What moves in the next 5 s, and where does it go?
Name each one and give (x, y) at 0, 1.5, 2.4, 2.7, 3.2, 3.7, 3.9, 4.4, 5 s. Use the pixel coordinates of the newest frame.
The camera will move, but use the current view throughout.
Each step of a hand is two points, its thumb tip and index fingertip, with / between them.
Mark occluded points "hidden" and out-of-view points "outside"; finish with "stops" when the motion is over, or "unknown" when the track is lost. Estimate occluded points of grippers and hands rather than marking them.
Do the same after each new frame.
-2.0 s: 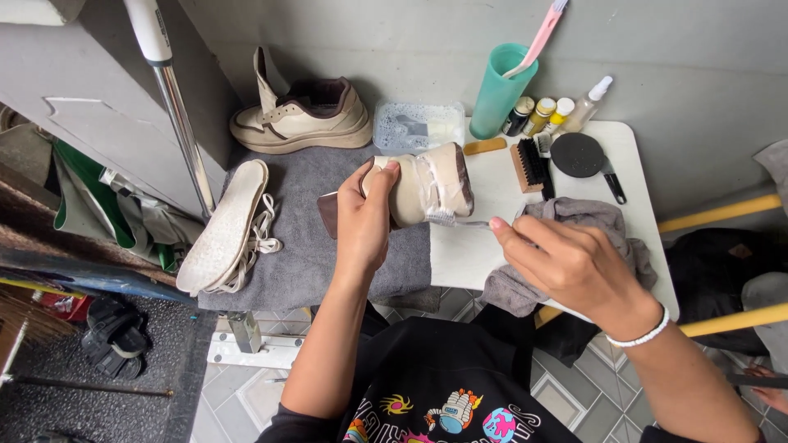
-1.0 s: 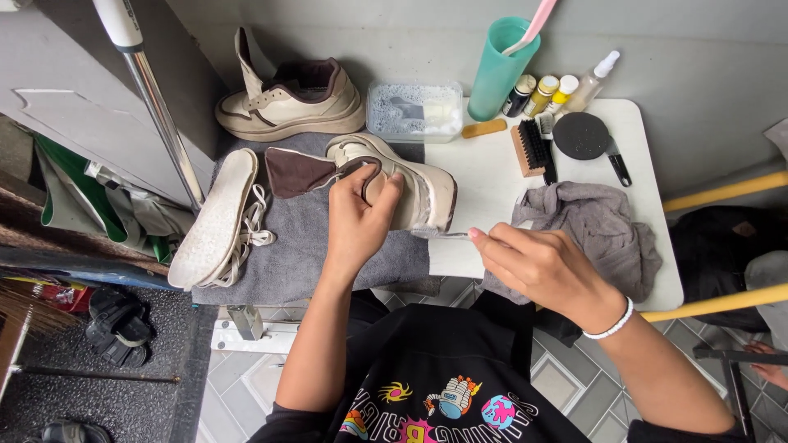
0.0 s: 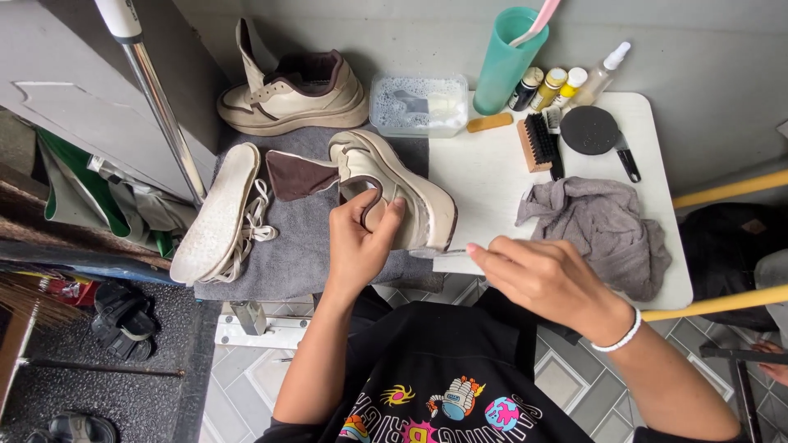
beige sneaker with brown lining: (389, 191) (390, 191) (381, 201) (384, 199) (385, 195) (384, 182) (385, 178) (377, 177) (367, 178)
clear toothbrush: (457, 251) (473, 252) (451, 212) (465, 228) (471, 241) (462, 245) (458, 242) (467, 238) (454, 233)
left hand: (395, 198)/(377, 232) (412, 221)/(388, 253) (391, 238)/(379, 271) (393, 235)/(383, 270) (393, 222)/(380, 261) (381, 192)/(378, 225) (377, 185)/(374, 216) (358, 175)/(358, 203) (344, 173)/(345, 197)
right hand: (485, 257)/(477, 257) (487, 275)/(488, 267) (472, 213)/(480, 220) (491, 233)/(498, 240) (494, 247)/(500, 263) (483, 249)/(474, 253) (478, 247)/(469, 252) (484, 243)/(478, 243) (473, 231)/(477, 246)

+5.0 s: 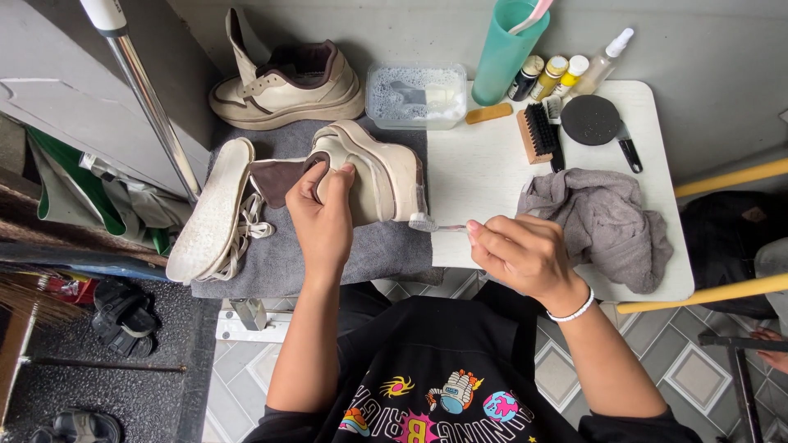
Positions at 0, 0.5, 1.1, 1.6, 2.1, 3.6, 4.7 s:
beige sneaker with brown lining: (366, 172) (350, 175) (345, 176) (335, 176) (358, 189) (371, 199) (375, 196)
clear toothbrush: (456, 228) (436, 185) (444, 199) (405, 217) (443, 204) (444, 249) (447, 219)
left hand: (342, 167)/(344, 192) (324, 167)/(326, 181) (314, 169)/(319, 173) (301, 168)/(305, 172) (341, 189)/(340, 208) (371, 224)/(357, 258) (380, 220)/(365, 256)
right hand: (475, 225)/(479, 241) (448, 193)/(444, 195) (456, 211)/(448, 206) (416, 225)/(411, 224) (463, 217)/(455, 215) (469, 247)/(471, 255) (468, 225)/(473, 235)

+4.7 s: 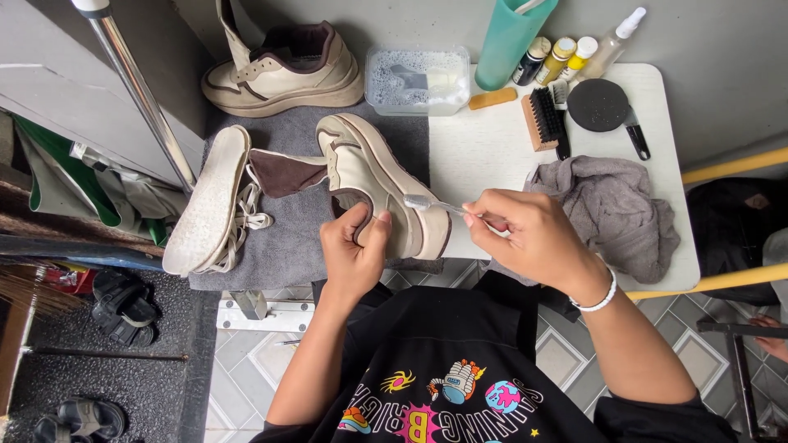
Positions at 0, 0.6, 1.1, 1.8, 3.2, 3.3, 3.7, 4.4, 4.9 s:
beige sneaker with brown lining: (376, 186) (379, 176) (356, 166) (347, 177) (327, 123) (321, 123) (317, 103) (321, 104) (326, 98)
clear toothbrush: (451, 209) (447, 234) (499, 176) (439, 123) (409, 124) (416, 128) (437, 133) (417, 115) (412, 132)
left hand: (381, 210)/(365, 248) (372, 185)/(364, 221) (322, 169)/(326, 193) (310, 196)/(319, 195) (306, 115)/(307, 133) (296, 113)/(298, 137) (293, 81)/(298, 114) (300, 69)/(297, 102) (303, 66)/(300, 99)
right hand: (473, 215)/(477, 226) (468, 237)/(469, 250) (515, 197)/(509, 191) (457, 156)/(454, 155) (416, 142)/(414, 141) (423, 150)/(422, 150) (448, 153)/(442, 144) (437, 120)/(438, 131) (438, 131)/(435, 142)

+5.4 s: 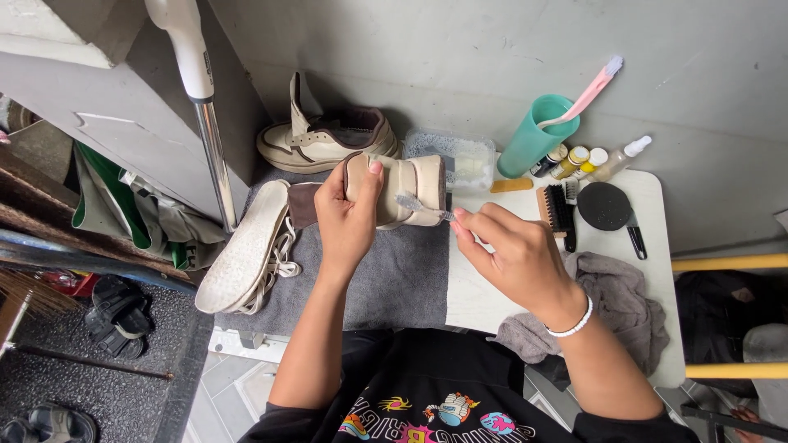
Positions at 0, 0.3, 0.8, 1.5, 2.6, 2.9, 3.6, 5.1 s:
beige sneaker with brown lining: (390, 190) (395, 189) (398, 187) (392, 220) (389, 237) (389, 250) (386, 254) (398, 258)
clear toothbrush: (443, 215) (442, 233) (455, 227) (474, 201) (469, 220) (490, 207) (471, 207) (496, 231)
crumpled grey-brown cloth: (611, 308) (611, 308) (611, 308) (611, 308) (611, 308) (611, 308) (611, 308) (615, 346)
left hand: (374, 163)/(367, 193) (377, 164)/(371, 194) (382, 164)/(377, 192) (376, 203)/(367, 232) (373, 241)/(363, 271) (373, 276)/(360, 307) (373, 282)/(347, 311) (395, 288)/(391, 317)
right hand: (462, 223)/(462, 230) (461, 237)/(465, 249) (476, 236)/(474, 251) (494, 213)/(490, 219) (503, 233)/(491, 239) (502, 221)/(498, 215) (465, 226)/(471, 219) (439, 276)/(424, 255)

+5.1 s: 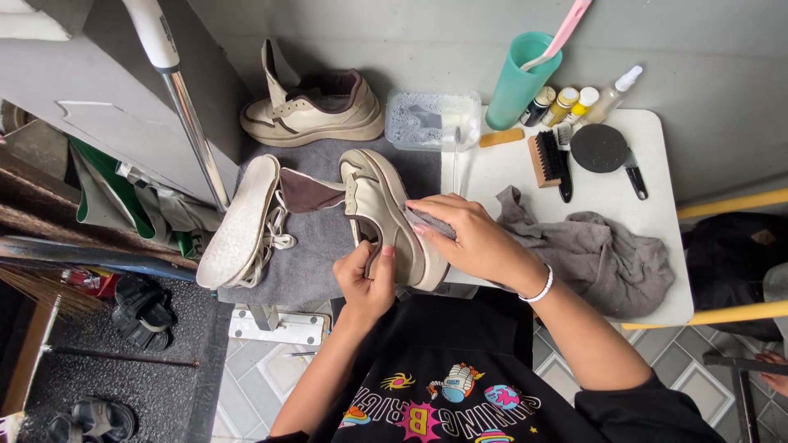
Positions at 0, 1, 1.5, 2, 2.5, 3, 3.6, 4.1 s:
beige sneaker with brown lining: (383, 215) (386, 212) (389, 216) (385, 218) (384, 213) (387, 210) (389, 204) (399, 197)
crumpled grey-brown cloth: (581, 256) (590, 248) (581, 250) (582, 248) (571, 249) (572, 254) (588, 250) (600, 247)
left hand: (383, 246)/(381, 275) (387, 239)/(383, 269) (385, 240)/(379, 271) (378, 234)/(372, 267) (370, 225)/(366, 256) (373, 220)/(368, 253) (379, 205)/(374, 237) (420, 206)/(401, 211)
right hand: (422, 226)/(405, 207) (421, 234)/(422, 244) (472, 184)/(454, 190) (418, 212)/(399, 216) (425, 258)/(409, 257) (455, 292)/(435, 297) (443, 235)/(419, 220) (461, 231)/(442, 208)

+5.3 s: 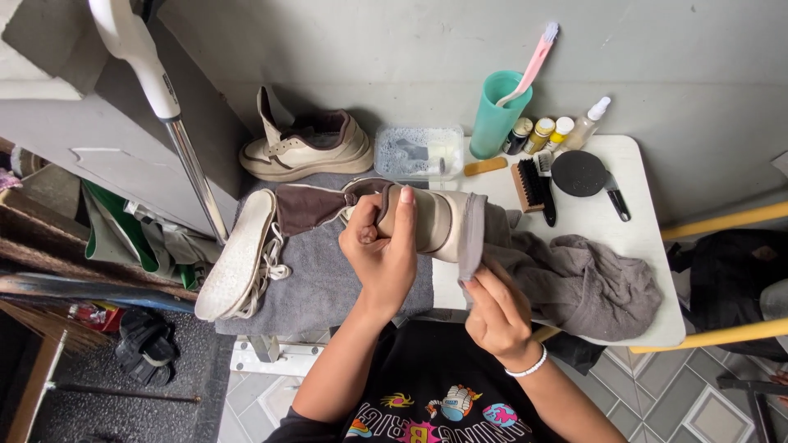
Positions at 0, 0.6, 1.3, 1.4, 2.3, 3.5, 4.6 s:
beige sneaker with brown lining: (412, 219) (417, 210) (407, 204) (404, 204) (394, 233) (355, 205) (342, 205)
crumpled grey-brown cloth: (560, 273) (576, 270) (564, 275) (570, 275) (584, 271) (571, 277) (571, 277)
left hand: (403, 193)/(401, 213) (387, 196)/(385, 191) (376, 193)/(372, 187) (373, 193)/(371, 188) (365, 215)/(366, 221) (327, 195)/(322, 176) (328, 215)/(331, 252)
right hand: (474, 284)/(461, 279) (488, 248)/(471, 237) (469, 252)/(446, 246) (497, 244)/(476, 239) (670, 257)/(655, 232) (369, 340)/(360, 322) (406, 299)/(403, 315)

